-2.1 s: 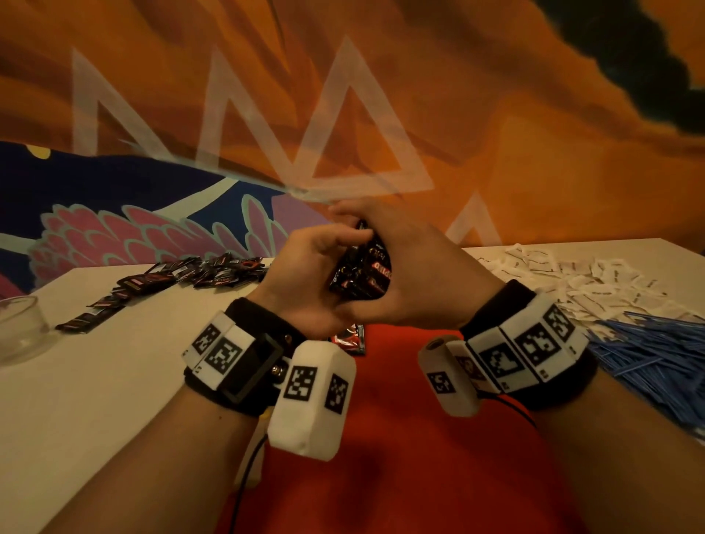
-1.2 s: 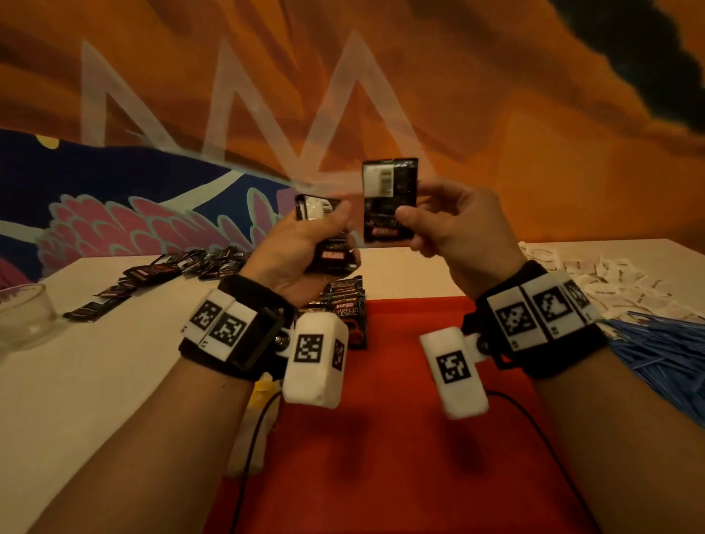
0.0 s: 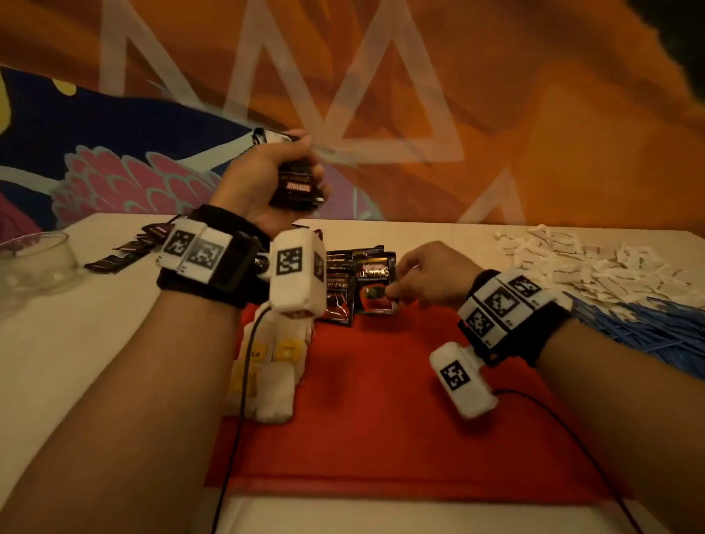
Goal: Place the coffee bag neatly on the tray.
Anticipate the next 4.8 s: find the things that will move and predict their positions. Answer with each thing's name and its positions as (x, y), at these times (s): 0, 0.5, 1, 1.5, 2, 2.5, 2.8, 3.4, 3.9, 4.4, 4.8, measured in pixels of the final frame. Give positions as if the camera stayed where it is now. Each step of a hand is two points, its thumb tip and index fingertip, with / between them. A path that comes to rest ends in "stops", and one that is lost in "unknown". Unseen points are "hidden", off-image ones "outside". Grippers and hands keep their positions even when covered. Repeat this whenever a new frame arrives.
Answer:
stack of black coffee sachets: (290, 176) (276, 162) (294, 176) (275, 221) (229, 237) (233, 244) (234, 250) (221, 262) (221, 259) (261, 234) (295, 226)
black and red coffee sachet: (376, 284) (372, 298) stops
black and red coffee sachet: hidden hidden hidden (316, 222) (285, 241) (288, 258) (314, 257) (335, 298) stops
left hand: (312, 145)/(308, 139) (293, 130)/(290, 123) (299, 158)/(320, 146) (324, 220)/(326, 213) (271, 226)/(285, 226) (267, 225)/(272, 223) (256, 216)/(263, 223) (239, 231)/(246, 231) (242, 226)/(248, 229) (280, 206)/(284, 208) (303, 208)/(320, 204)
right hand: (384, 292)/(391, 290) (377, 302)/(386, 301) (385, 270)/(400, 272) (322, 237)/(332, 219) (311, 247)/(290, 241) (294, 265)/(298, 259) (318, 272)/(327, 270) (341, 307)/(352, 304) (397, 345)/(412, 298) (395, 329)/(403, 284) (393, 316)/(403, 276)

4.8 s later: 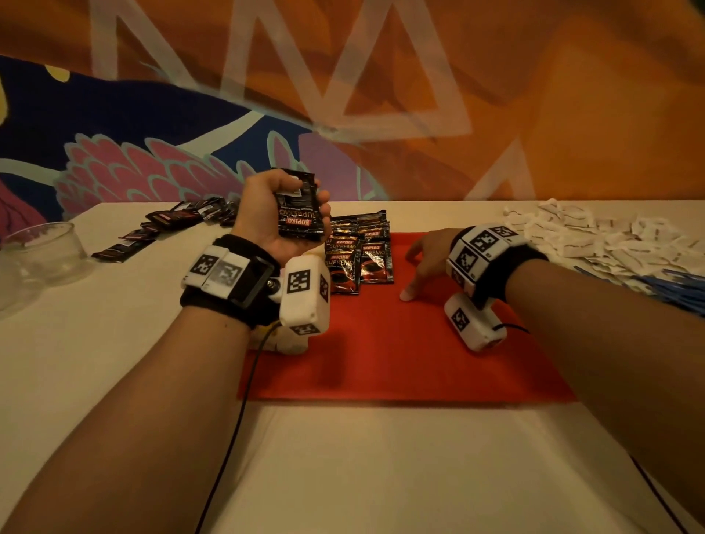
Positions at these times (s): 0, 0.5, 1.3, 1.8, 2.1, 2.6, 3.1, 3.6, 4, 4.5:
stack of black coffee sachets: (298, 206) (289, 209) (283, 204) (289, 199) (291, 201) (288, 222) (287, 223) (292, 225) (285, 216) (287, 212)
black and red coffee sachet: hidden (316, 203) (328, 210) (320, 225) (327, 225) (380, 260) (365, 268) stops
left hand: (305, 186)/(323, 183) (325, 198)/(325, 195) (319, 198)/(317, 193) (322, 195)/(323, 196) (323, 194)/(323, 194) (298, 195)/(302, 198) (297, 197)/(301, 198) (292, 205)/(307, 204) (324, 205)/(327, 205) (316, 197)/(322, 204)
right hand: (401, 295)/(410, 255) (347, 188)/(353, 178) (347, 197)/(350, 185) (325, 232)/(329, 226) (340, 225)/(344, 226) (400, 260)/(402, 265) (386, 268)/(391, 270) (385, 249)/(395, 244) (322, 236)/(330, 232) (329, 247)/(333, 237)

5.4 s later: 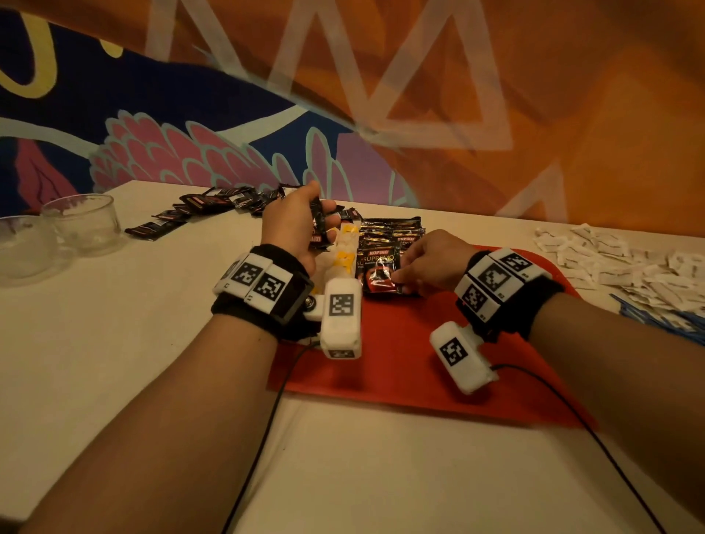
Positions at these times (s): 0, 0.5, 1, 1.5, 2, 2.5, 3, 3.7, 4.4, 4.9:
stack of black coffee sachets: (314, 217) (316, 218) (324, 220) (337, 212) (335, 205) (337, 192) (345, 188) hidden hidden hidden
black and red coffee sachet: hidden hidden hidden (369, 225) (388, 217) (384, 210) (381, 227) (419, 278) (410, 283) (411, 284)
black and red coffee sachet: hidden hidden hidden hidden hidden hidden hidden (328, 214) (333, 217) (354, 218)
left hand: (316, 187)/(325, 193) (319, 192)/(325, 194) (324, 196)/(339, 201) (376, 206)/(370, 204) (373, 194)/(376, 200) (377, 181)/(379, 180) (382, 189)/(361, 172) (344, 193)/(345, 194) (344, 198)/(349, 199) (359, 201)/(356, 194)
right hand: (391, 278)/(398, 277) (380, 284)/(390, 285) (385, 272)/(395, 263) (374, 234)/(385, 223) (410, 221)/(395, 206) (388, 222)/(390, 213) (381, 234)/(380, 227) (427, 282)/(433, 280) (420, 284)/(433, 278) (398, 241)/(421, 247)

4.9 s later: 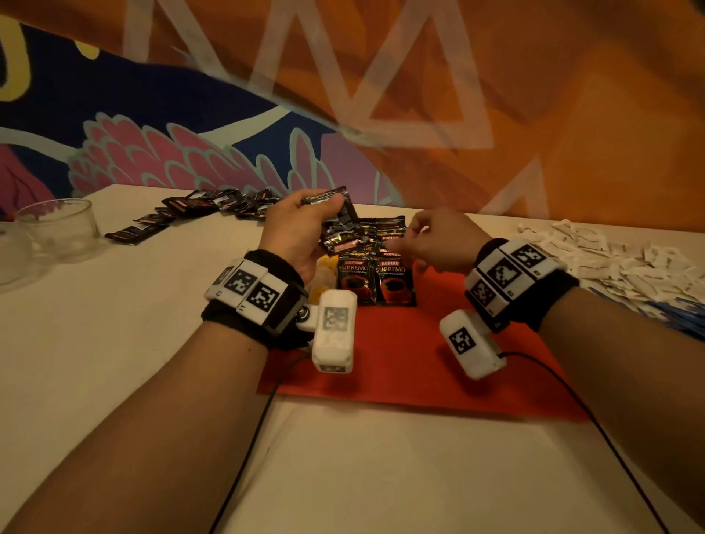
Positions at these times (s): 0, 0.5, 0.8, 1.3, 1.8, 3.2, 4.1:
black and red coffee sachet: (337, 218) (359, 213) (359, 222) (358, 232) (358, 281) (356, 292) (356, 292)
left hand: (341, 201)/(338, 194) (341, 164)/(350, 190) (349, 193)/(360, 204) (351, 199)/(346, 192) (326, 185)/(323, 189) (323, 193)/(322, 192) (297, 202)/(288, 188)
right hand: (381, 240)/(404, 245) (372, 218)/(376, 210) (385, 213)/(367, 208) (361, 240)/(366, 235) (368, 287)/(379, 284) (404, 284)/(421, 273) (421, 299)/(435, 279)

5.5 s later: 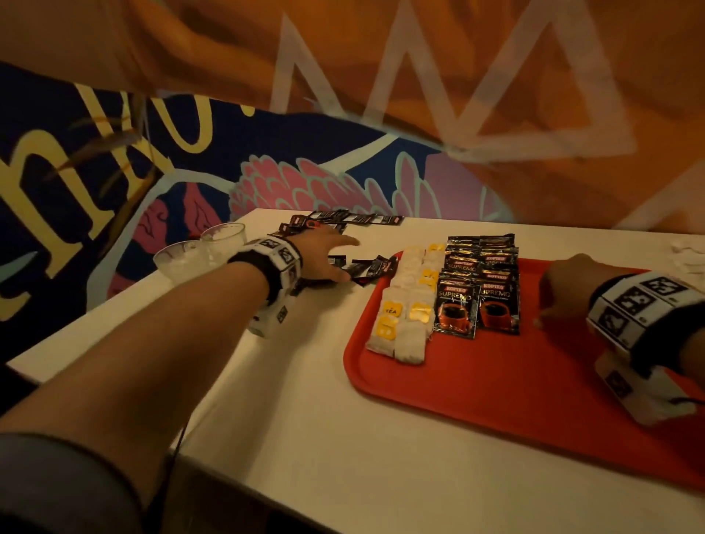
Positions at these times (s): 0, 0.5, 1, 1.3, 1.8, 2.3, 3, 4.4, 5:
bunch of black coffee sachets: (355, 270) (347, 301) (337, 309) (343, 306) (342, 309) (343, 311) (317, 267) (501, 220) (514, 250)
left hand: (348, 277)/(355, 244) (337, 315)/(361, 294) (345, 298)/(304, 270) (357, 310)/(331, 280) (341, 319)/(334, 295) (339, 316)/(328, 298) (313, 278)/(321, 271) (499, 232)/(498, 208) (521, 246)/(529, 217)
right hand: (528, 324)/(548, 306) (528, 322)/(549, 303) (530, 292)/(545, 289) (464, 288)/(477, 285) (438, 298)/(449, 293) (427, 305)/(436, 300) (406, 299)/(414, 294) (518, 197)/(503, 201) (554, 167)/(516, 183)

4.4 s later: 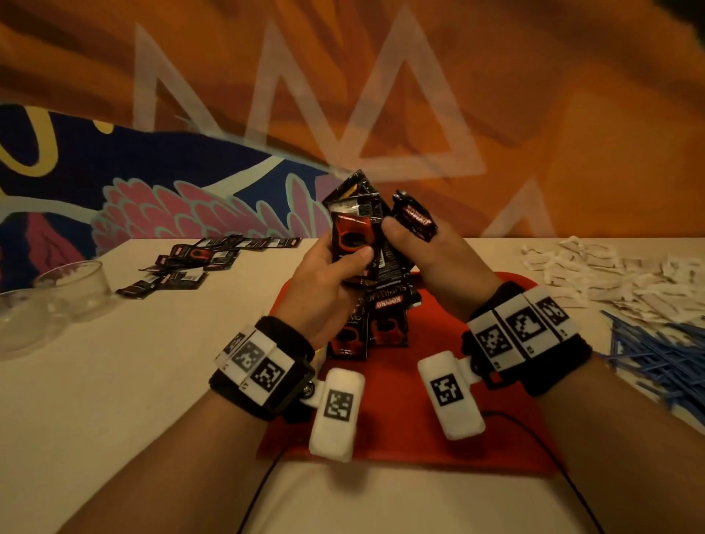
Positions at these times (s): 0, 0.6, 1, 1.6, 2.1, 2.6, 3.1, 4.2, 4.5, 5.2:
bunch of black coffee sachets: (372, 242) (387, 271) (400, 283) (368, 285) (365, 287) (358, 284) (358, 283) (363, 274) (362, 278) (323, 246)
left hand: (372, 254)/(371, 230) (391, 267)/(397, 237) (405, 283)/(415, 256) (381, 279)/(391, 259) (378, 278)/(395, 262) (375, 262)/(389, 251) (373, 270)/(393, 253) (351, 227)/(398, 234) (395, 264)/(405, 261) (369, 241)/(349, 216)
right hand: (382, 220)/(370, 224) (407, 191)/(382, 206) (411, 188)/(388, 257) (355, 369)/(331, 257) (363, 334)/(339, 260) (342, 349)/(330, 251) (346, 343)/(322, 248) (354, 328)/(332, 218) (352, 343)/(335, 208) (380, 262)/(368, 243)

